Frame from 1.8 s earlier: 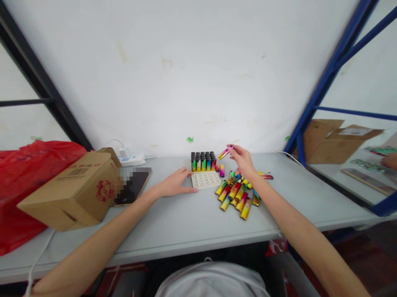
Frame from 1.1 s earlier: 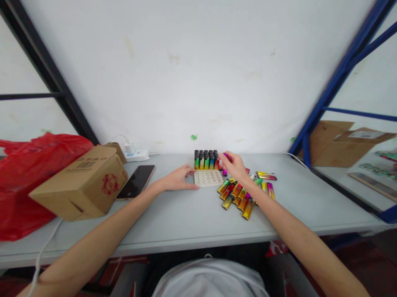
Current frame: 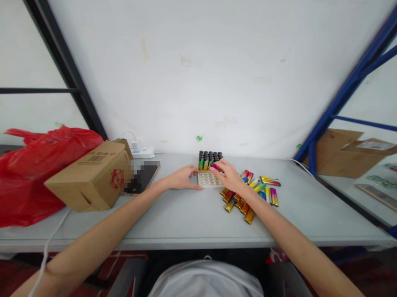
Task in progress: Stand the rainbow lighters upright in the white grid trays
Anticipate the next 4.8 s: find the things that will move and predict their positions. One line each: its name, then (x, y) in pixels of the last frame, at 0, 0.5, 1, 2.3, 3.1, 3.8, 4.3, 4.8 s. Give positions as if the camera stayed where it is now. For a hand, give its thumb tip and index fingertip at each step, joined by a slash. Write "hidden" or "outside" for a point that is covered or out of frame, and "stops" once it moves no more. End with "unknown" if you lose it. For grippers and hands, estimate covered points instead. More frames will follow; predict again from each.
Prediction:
magenta and gold lighter: (216, 167) (205, 169) (203, 166) (199, 166) stops
silver and gold lighter: (270, 181) (270, 181) (270, 181) (270, 181) (259, 156) (230, 163) (229, 166) (229, 166)
right hand: (211, 167)/(215, 174) (203, 171)/(202, 171) (203, 169)/(205, 171) (269, 182)/(266, 177) (257, 149)/(260, 155) (226, 160)/(232, 171) (224, 163)/(231, 173) (224, 164)/(230, 173)

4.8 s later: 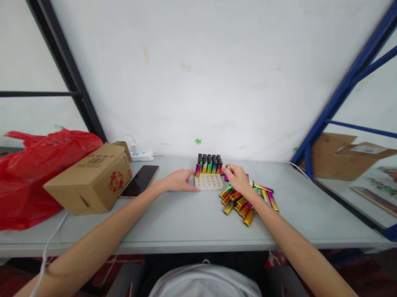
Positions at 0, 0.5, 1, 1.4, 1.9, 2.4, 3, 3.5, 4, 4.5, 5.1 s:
silver and gold lighter: (228, 169) (214, 179) (203, 175) (198, 174) stops
blue and gold lighter: hidden hidden hidden hidden (259, 204) (259, 204) (259, 181) (236, 176) (215, 171) (215, 168) (202, 178)
right hand: (223, 167)/(228, 176) (209, 173)/(216, 180) (202, 173)/(204, 178) (199, 175)/(204, 176) (238, 178)/(235, 178) (262, 205)/(255, 197) (259, 181)/(257, 179) unknown

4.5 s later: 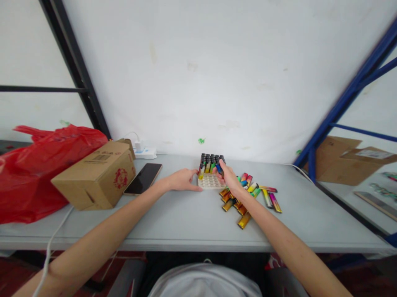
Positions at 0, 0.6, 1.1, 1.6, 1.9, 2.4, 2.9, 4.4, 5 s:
blue and gold lighter: (219, 168) (205, 178) (202, 175) stops
red and gold lighter: (243, 179) (243, 179) (243, 179) (243, 179) (243, 179) (243, 179) (244, 178) (224, 172) (223, 172)
right hand: (218, 160)/(216, 173) (203, 175)/(204, 173) (201, 174)/(202, 171) (201, 174)/(201, 169) (202, 174)/(201, 170) (202, 175)/(205, 172) (247, 168)/(249, 168) (222, 161)/(225, 179) (222, 161)/(220, 177)

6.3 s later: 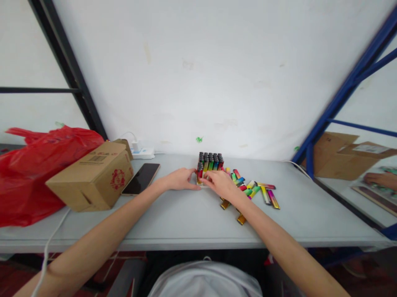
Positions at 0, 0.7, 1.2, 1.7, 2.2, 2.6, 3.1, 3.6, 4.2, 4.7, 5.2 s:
blue and gold lighter: hidden (234, 179) (237, 168) (227, 169) (222, 168) (208, 180) (200, 179) (196, 178) stops
green and gold lighter: hidden hidden hidden hidden hidden hidden hidden hidden (234, 175) (235, 165) (227, 168)
left hand: (201, 189)/(196, 178) (201, 189)/(196, 177) (201, 189)/(196, 176) (201, 189)/(197, 176) (201, 189)/(197, 176) (201, 189)/(199, 176) (201, 189)/(198, 177) (200, 189)/(197, 176) (199, 189)/(197, 177) (196, 189)/(197, 177) (193, 189)/(196, 178)
right hand: (201, 178)/(205, 180) (235, 173)/(243, 176) (233, 165)/(235, 167) (224, 158)/(226, 173) (222, 158)/(219, 173) (206, 174)/(212, 179) (201, 178)/(204, 180) (224, 166)/(225, 170) (231, 176)/(233, 173) (231, 164)/(229, 164) (220, 166)/(226, 175)

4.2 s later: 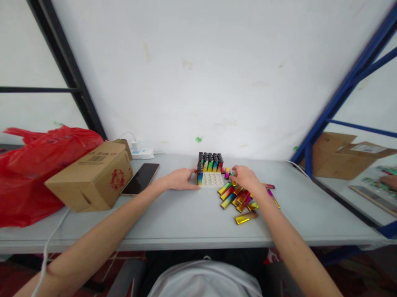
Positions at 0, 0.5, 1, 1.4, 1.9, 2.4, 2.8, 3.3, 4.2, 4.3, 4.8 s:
green and gold lighter: (234, 175) (234, 165) (227, 168) (225, 167) (213, 173) (204, 171) stops
silver, pink and gold lighter: (246, 218) (246, 218) (246, 218) (246, 218) (246, 218) (246, 218) (246, 218) (246, 218) (229, 162) (224, 160) (219, 164)
right hand: (231, 176)/(232, 173) (231, 163)/(229, 164) (220, 166)/(226, 175) (218, 165)/(224, 173) (210, 168)/(218, 176) (205, 172)/(207, 176) (213, 164)/(212, 168) (253, 215)/(243, 209) (230, 155)/(229, 160) (225, 153)/(225, 157) (219, 155)/(220, 166)

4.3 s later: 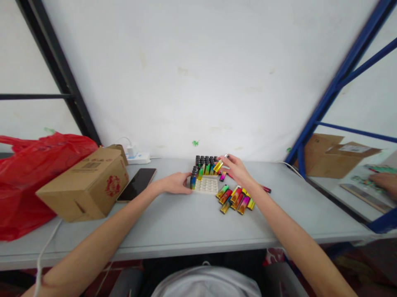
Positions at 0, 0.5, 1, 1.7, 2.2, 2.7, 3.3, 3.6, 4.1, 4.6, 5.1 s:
silver, pink and gold lighter: (220, 164) (216, 167) (216, 172) (213, 172) (204, 175) (200, 177) stops
red and gold lighter: (234, 178) (234, 178) (234, 178) (234, 178) (234, 178) (234, 178) (233, 175) (234, 166) (226, 170) (222, 172) (218, 171)
right hand: (221, 157)/(222, 161) (216, 159)/(217, 170) (215, 165)/(218, 179) (213, 163)/(209, 173) (205, 171)/(207, 175) (202, 178)/(205, 180) (231, 174)/(232, 171) (230, 166)/(230, 168) (219, 165)/(223, 176) (214, 168)/(220, 178) (211, 169)/(214, 175)

